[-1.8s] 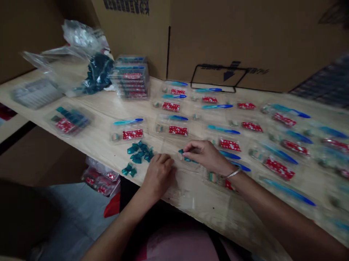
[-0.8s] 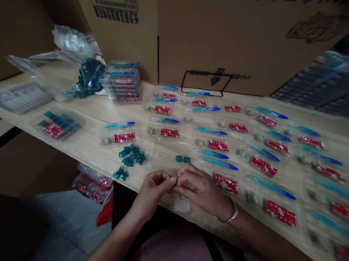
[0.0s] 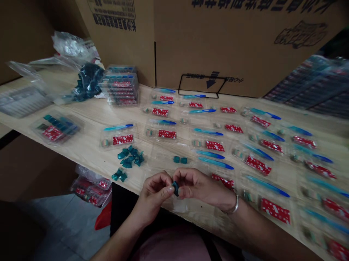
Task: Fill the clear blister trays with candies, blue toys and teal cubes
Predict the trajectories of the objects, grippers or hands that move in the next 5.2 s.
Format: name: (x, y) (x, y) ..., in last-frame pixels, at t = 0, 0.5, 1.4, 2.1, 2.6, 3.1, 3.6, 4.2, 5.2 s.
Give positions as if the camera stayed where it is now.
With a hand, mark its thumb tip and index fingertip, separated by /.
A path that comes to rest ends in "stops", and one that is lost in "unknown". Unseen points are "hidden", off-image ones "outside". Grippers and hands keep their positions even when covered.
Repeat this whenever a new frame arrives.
teal cube: (175, 188) (173, 181) (169, 156) (170, 158) (173, 153) stops
teal cube: hidden hidden hidden hidden (160, 160) (161, 155) (174, 166) (170, 151) (166, 152)
teal cube: hidden hidden hidden hidden hidden hidden (167, 165) (158, 164) (163, 170)
left hand: (174, 188)/(171, 190) (171, 178)/(167, 184) (166, 159)/(168, 158) (122, 183)/(126, 181) (155, 162)/(161, 161) (157, 158)/(162, 156) (171, 169)/(174, 164) (162, 167)/(163, 161) (166, 174)/(159, 167)
right hand: (178, 193)/(175, 187) (175, 182)/(182, 182) (172, 156)/(170, 157) (170, 160)/(172, 160) (176, 175)/(175, 178) (168, 161)/(165, 161) (176, 166)/(179, 164) (174, 154)/(174, 156) (165, 173)/(166, 168)

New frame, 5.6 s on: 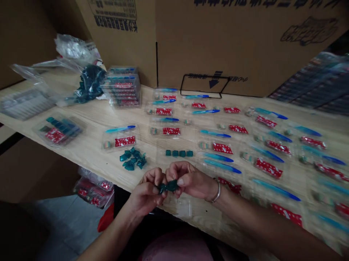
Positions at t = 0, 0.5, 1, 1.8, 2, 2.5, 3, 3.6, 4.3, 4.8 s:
teal cube: (172, 186) (174, 184) (170, 184) (161, 155) stops
teal cube: (162, 188) hidden hidden (144, 182) (152, 184) (171, 221) (190, 203) (184, 202) (186, 208) (188, 215)
teal cube: hidden hidden hidden hidden hidden hidden hidden hidden (143, 178) (163, 207)
left hand: (159, 191)/(153, 185) (174, 183)/(172, 182) (176, 186)/(170, 189) (144, 183)/(146, 172) (155, 188)/(155, 177) (172, 223)/(173, 218) (170, 216)/(170, 209) (169, 215)/(169, 209) (144, 183)/(142, 179) (166, 213)/(154, 200)
right hand: (179, 182)/(177, 179) (178, 185)/(178, 181) (173, 189)/(173, 185) (162, 158)/(158, 157) (158, 181)/(156, 183) (173, 228)/(175, 222) (197, 210)/(197, 214) (186, 205)/(186, 210) (162, 191)/(161, 192) (167, 205)/(170, 204)

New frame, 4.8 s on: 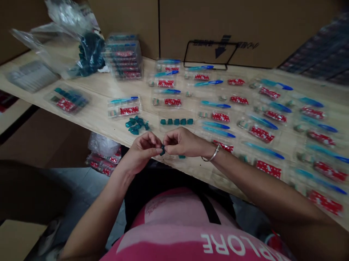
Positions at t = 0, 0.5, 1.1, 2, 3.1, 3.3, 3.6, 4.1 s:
teal cube: (162, 150) (169, 157) (173, 155) hidden hidden hidden hidden (173, 153)
teal cube: hidden hidden hidden (170, 164) (166, 154) stops
left hand: (164, 151)/(155, 145) (173, 150)/(164, 144) (165, 155)/(168, 155) (171, 168)/(162, 154) (146, 127)/(148, 127) (144, 120)/(148, 122) (145, 120)/(147, 121) (126, 131)/(124, 135)
right hand: (166, 150)/(168, 150) (174, 161)/(173, 155) (175, 156)/(171, 158) (173, 169)/(177, 166) (169, 157)/(167, 156) (169, 158)/(166, 155) (166, 149)/(161, 141) (148, 140)/(147, 143)

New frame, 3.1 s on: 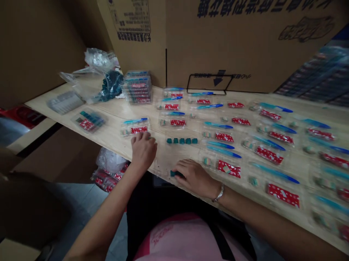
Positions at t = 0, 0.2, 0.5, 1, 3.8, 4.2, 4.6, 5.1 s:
left hand: (155, 146)/(157, 146) (153, 139)/(157, 141) (155, 140)/(156, 141) (139, 150)/(136, 154) unknown
right hand: (176, 177)/(174, 175) (176, 177)/(173, 174) (173, 168)/(169, 161) (157, 159)/(156, 162) unknown

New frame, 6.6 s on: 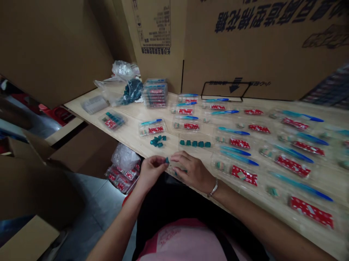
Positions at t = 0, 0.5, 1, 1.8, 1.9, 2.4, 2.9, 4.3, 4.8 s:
teal cube: (166, 160) (185, 207) (185, 194) (185, 202) (183, 199) (184, 195) (184, 206) (169, 169) (171, 170)
left hand: (167, 163)/(165, 161) (191, 215)/(187, 208) (185, 195)/(182, 193) (189, 201)/(188, 192) (190, 205)/(190, 189) (186, 197)/(184, 183) (189, 209)/(188, 194) (169, 169)/(168, 167) (172, 171)/(169, 167)
right hand: (176, 168)/(171, 165) (191, 211)/(188, 209) (189, 196)/(182, 193) (187, 206)/(182, 204) (187, 206)/(181, 204) (188, 200)/(179, 195) (188, 210)/(184, 209) (167, 174)/(169, 169) (169, 173)/(169, 168)

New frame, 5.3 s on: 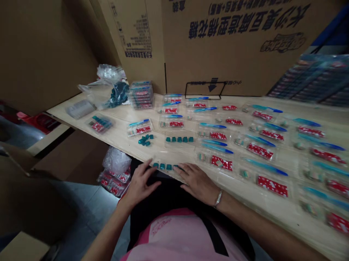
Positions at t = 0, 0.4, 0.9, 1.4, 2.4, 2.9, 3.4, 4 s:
clear blister tray: (167, 165) (159, 174) (160, 168) (154, 155) (134, 132) (109, 123) (101, 116) (101, 116)
clear blister tray: (179, 137) (179, 137) (179, 137) (179, 137) (179, 137) (176, 138) (174, 138) (170, 152)
blister tray with red candy packet and blue toy: (140, 128) (140, 128) (140, 128) (140, 128) (138, 135) (109, 129) (100, 121) (100, 121)
teal cube: (179, 139) (179, 139) (179, 139) (179, 139) hidden hidden hidden (173, 152)
teal cube: (174, 139) (174, 139) (174, 139) (174, 139) hidden hidden (172, 138) (166, 152)
teal cube: (168, 139) (168, 139) (168, 139) (168, 139) (168, 139) (168, 140) (168, 140) (160, 153)
teal cube: (176, 167) (172, 168) (167, 169) (163, 154) hidden hidden hidden hidden
teal cube: (169, 167) (160, 174) (161, 169) (156, 155) (135, 130) (106, 121) hidden hidden
teal cube: (162, 166) (155, 173) (154, 168) (149, 156) (131, 132) (100, 119) hidden hidden
teal cube: (156, 165) (152, 167) (148, 169) (142, 157) (126, 134) (92, 116) hidden hidden
left hand: (156, 178)/(156, 167) (146, 179)/(151, 170) (133, 136)/(134, 131) (128, 143)/(127, 134) (125, 135)/(121, 134) (96, 122)/(96, 122) (96, 109)/(91, 109) (166, 151)/(169, 137)
right hand: (182, 185)/(173, 170) (175, 177)/(166, 175) (171, 169)/(166, 167) (169, 154)/(161, 153) (144, 126)/(142, 121) (127, 126)/(128, 122) (177, 148)/(174, 144) (172, 161)/(172, 158)

